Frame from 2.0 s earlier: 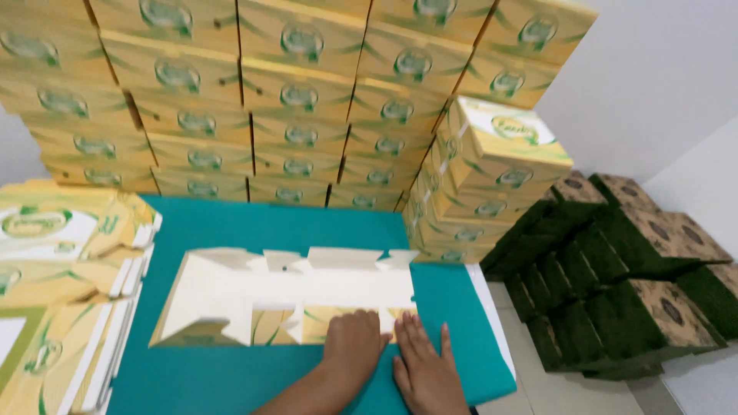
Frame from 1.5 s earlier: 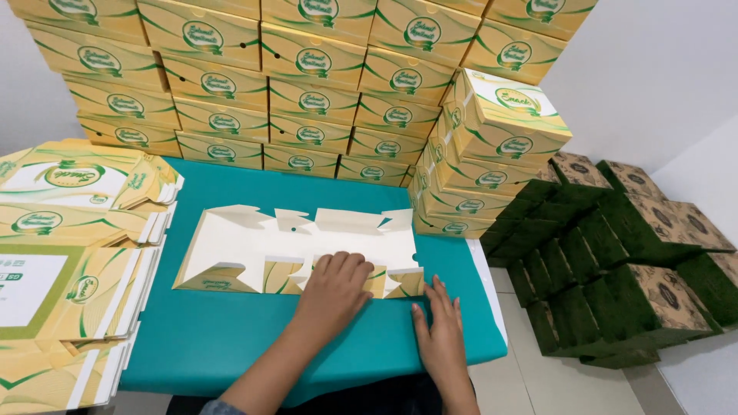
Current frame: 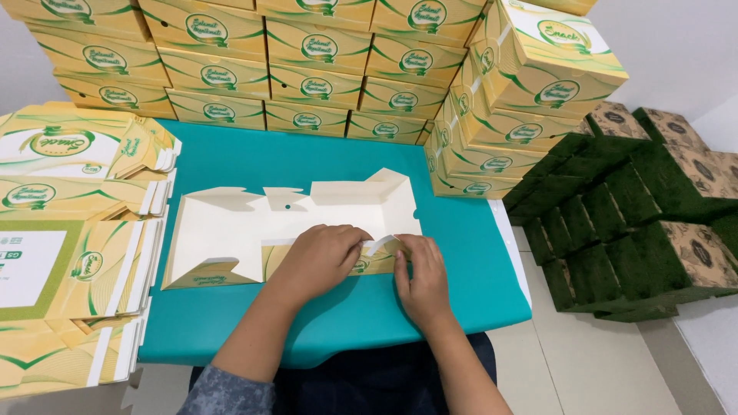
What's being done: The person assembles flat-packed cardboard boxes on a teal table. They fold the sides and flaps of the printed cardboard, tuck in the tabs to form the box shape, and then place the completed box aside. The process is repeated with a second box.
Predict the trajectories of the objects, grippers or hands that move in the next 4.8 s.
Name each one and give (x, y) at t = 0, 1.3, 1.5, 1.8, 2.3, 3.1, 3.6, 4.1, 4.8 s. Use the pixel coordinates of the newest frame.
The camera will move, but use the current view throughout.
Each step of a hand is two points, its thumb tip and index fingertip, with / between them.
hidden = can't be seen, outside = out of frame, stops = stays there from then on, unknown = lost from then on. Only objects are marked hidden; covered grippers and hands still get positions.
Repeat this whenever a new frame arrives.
yellow and green snack box: (295, 231) (291, 230) (287, 228) (288, 231) (287, 226) (296, 229) (298, 229) (309, 230) (339, 211)
left hand: (359, 244)/(365, 241) (358, 251)/(359, 232) (361, 252)/(362, 233) (364, 253)/(371, 228) (287, 291)/(258, 255) (284, 274)/(272, 270) (282, 269)/(265, 263) (294, 271)/(281, 255) (338, 261)/(347, 232)
right hand: (400, 252)/(394, 237) (382, 247)/(372, 237) (371, 251)/(365, 243) (368, 255)/(367, 243) (354, 260)/(349, 234) (355, 255)/(355, 250) (356, 253)/(355, 238) (361, 257)/(357, 236) (371, 254)/(361, 236)

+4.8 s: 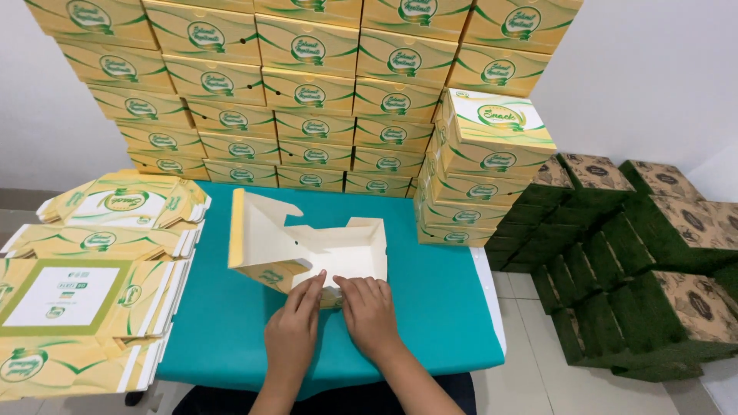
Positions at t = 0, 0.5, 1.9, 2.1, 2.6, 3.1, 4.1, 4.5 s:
yellow and green snack box: (317, 256) (317, 252) (331, 249) (329, 252) (326, 263) (330, 248) (348, 227) (350, 223)
left hand: (315, 299)/(322, 274) (320, 303)/(327, 277) (328, 300)/(323, 274) (319, 303)/(312, 274) (307, 269)/(305, 241) (299, 242)/(290, 220) (323, 277)/(322, 273) (336, 270)/(331, 270)
right hand: (343, 293)/(335, 278) (364, 291)/(350, 279) (353, 300)/(343, 282) (372, 283)/(366, 261) (358, 283)/(354, 264) (335, 302)/(334, 291) (362, 268)/(360, 265) (370, 259)/(369, 259)

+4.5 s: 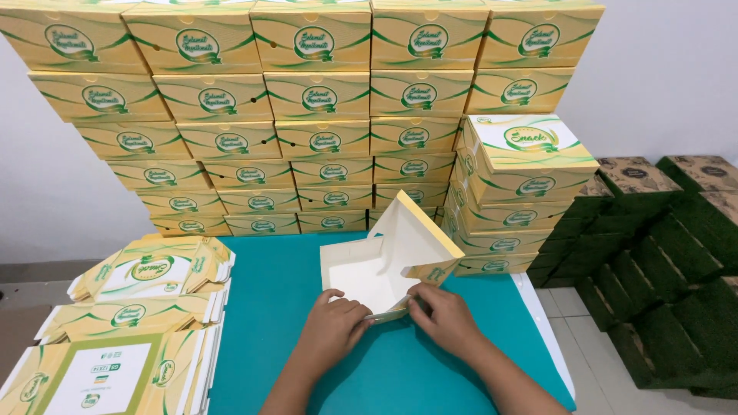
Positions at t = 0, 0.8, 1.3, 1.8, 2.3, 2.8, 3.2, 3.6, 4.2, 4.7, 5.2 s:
yellow and green snack box: (381, 265) (391, 265) (383, 268) (385, 272) (376, 272) (375, 272) (366, 274) (364, 274) (362, 274) (362, 273) (369, 269)
left hand: (372, 319)/(367, 319) (372, 313)/(366, 314) (369, 316)/(360, 321) (363, 315)/(351, 319) (375, 331)/(366, 321) (358, 337)/(361, 311) (361, 333)/(360, 321) (353, 326)/(345, 322) (348, 323)/(343, 323) (360, 326)/(353, 321) (309, 284)/(311, 281)
right hand: (407, 303)/(406, 303) (427, 295)/(418, 294) (404, 311)/(403, 309) (421, 305)/(421, 306) (391, 315)/(387, 309) (392, 312)/(388, 308) (379, 323)/(369, 313) (379, 323)/(365, 311) (376, 323)/(364, 311) (378, 324)/(366, 312) (406, 301)/(395, 306)

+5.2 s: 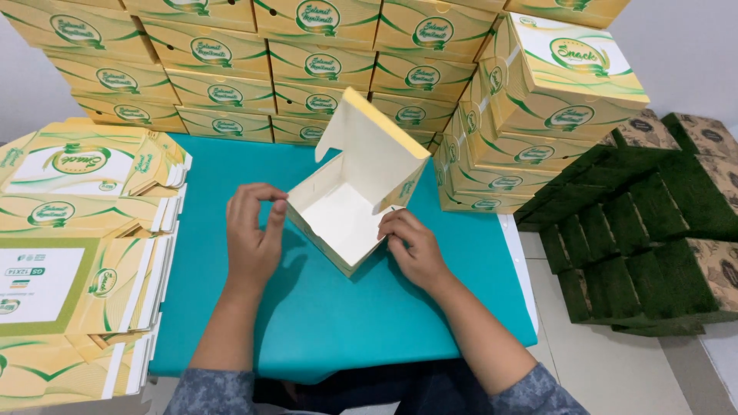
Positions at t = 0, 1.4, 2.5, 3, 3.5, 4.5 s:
yellow and green snack box: (353, 194) (352, 224) (352, 224) (356, 226) (355, 213) (356, 195)
left hand: (284, 202)/(286, 200) (314, 226)/(300, 181) (310, 230)/(301, 184) (306, 233)/(308, 182) (312, 219)/(304, 175) (315, 217)/(314, 208)
right hand: (390, 233)/(378, 236) (411, 204)/(411, 209) (412, 206)/(413, 213) (406, 216)/(415, 212) (406, 212)/(413, 184) (406, 218)/(404, 207)

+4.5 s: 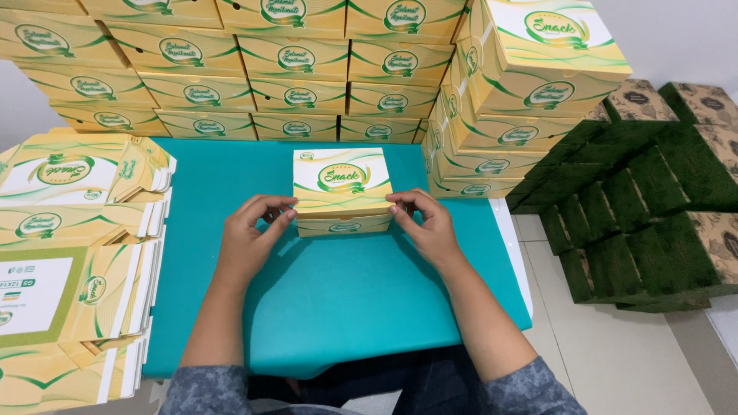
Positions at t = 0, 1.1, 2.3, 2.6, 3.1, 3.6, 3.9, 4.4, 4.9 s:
yellow and green snack box: (341, 188) (340, 186) (337, 196) (380, 173) outside outside stops
flat printed snack box blank: (32, 250) (32, 250) (32, 250) (32, 250) (32, 250) (32, 250) (32, 250) (32, 250) outside
left hand: (297, 213)/(295, 204) (295, 214)/(297, 210) (295, 224)/(291, 209) (279, 203)/(283, 198) (311, 222)/(314, 225) (317, 227)/(318, 228) (287, 280)/(287, 266) (113, 403)/(107, 341) outside
right hand: (391, 209)/(388, 197) (391, 207)/(386, 202) (370, 234)/(367, 194) (424, 229)/(453, 177) (600, 87)/outside (578, 71)/outside (327, 263)/(313, 225) (269, 324)/(240, 304) (277, 315)/(254, 288)

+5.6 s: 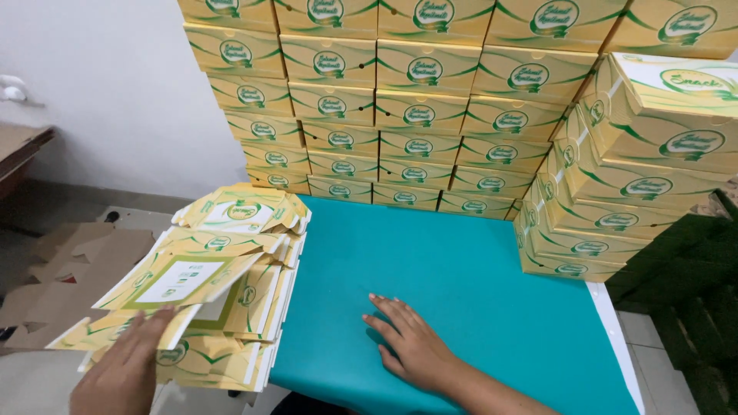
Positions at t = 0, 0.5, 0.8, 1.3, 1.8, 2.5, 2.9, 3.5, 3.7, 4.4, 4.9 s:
flat printed snack box blank: (198, 263) (304, 242) (387, 237) (422, 264) (422, 262) (419, 272) stops
left hand: (140, 354)/(170, 311) (244, 370)/(227, 359) (326, 342)/(316, 326) (395, 372)/(392, 315) (397, 361)/(395, 324) (409, 324)/(406, 290) (417, 357)/(408, 315) (409, 359)/(399, 317) (407, 359)/(399, 317) (404, 359)/(398, 319) (412, 348)/(402, 309)
right hand: (377, 347)/(363, 317) (398, 317)/(415, 261) (452, 274)/(478, 237) (463, 300)/(486, 258) (449, 356)/(437, 337) (450, 318)/(445, 289) (422, 345)/(415, 310) (416, 366)/(415, 321) (422, 369)/(425, 322) (406, 346)/(399, 315) (428, 341)/(420, 317)

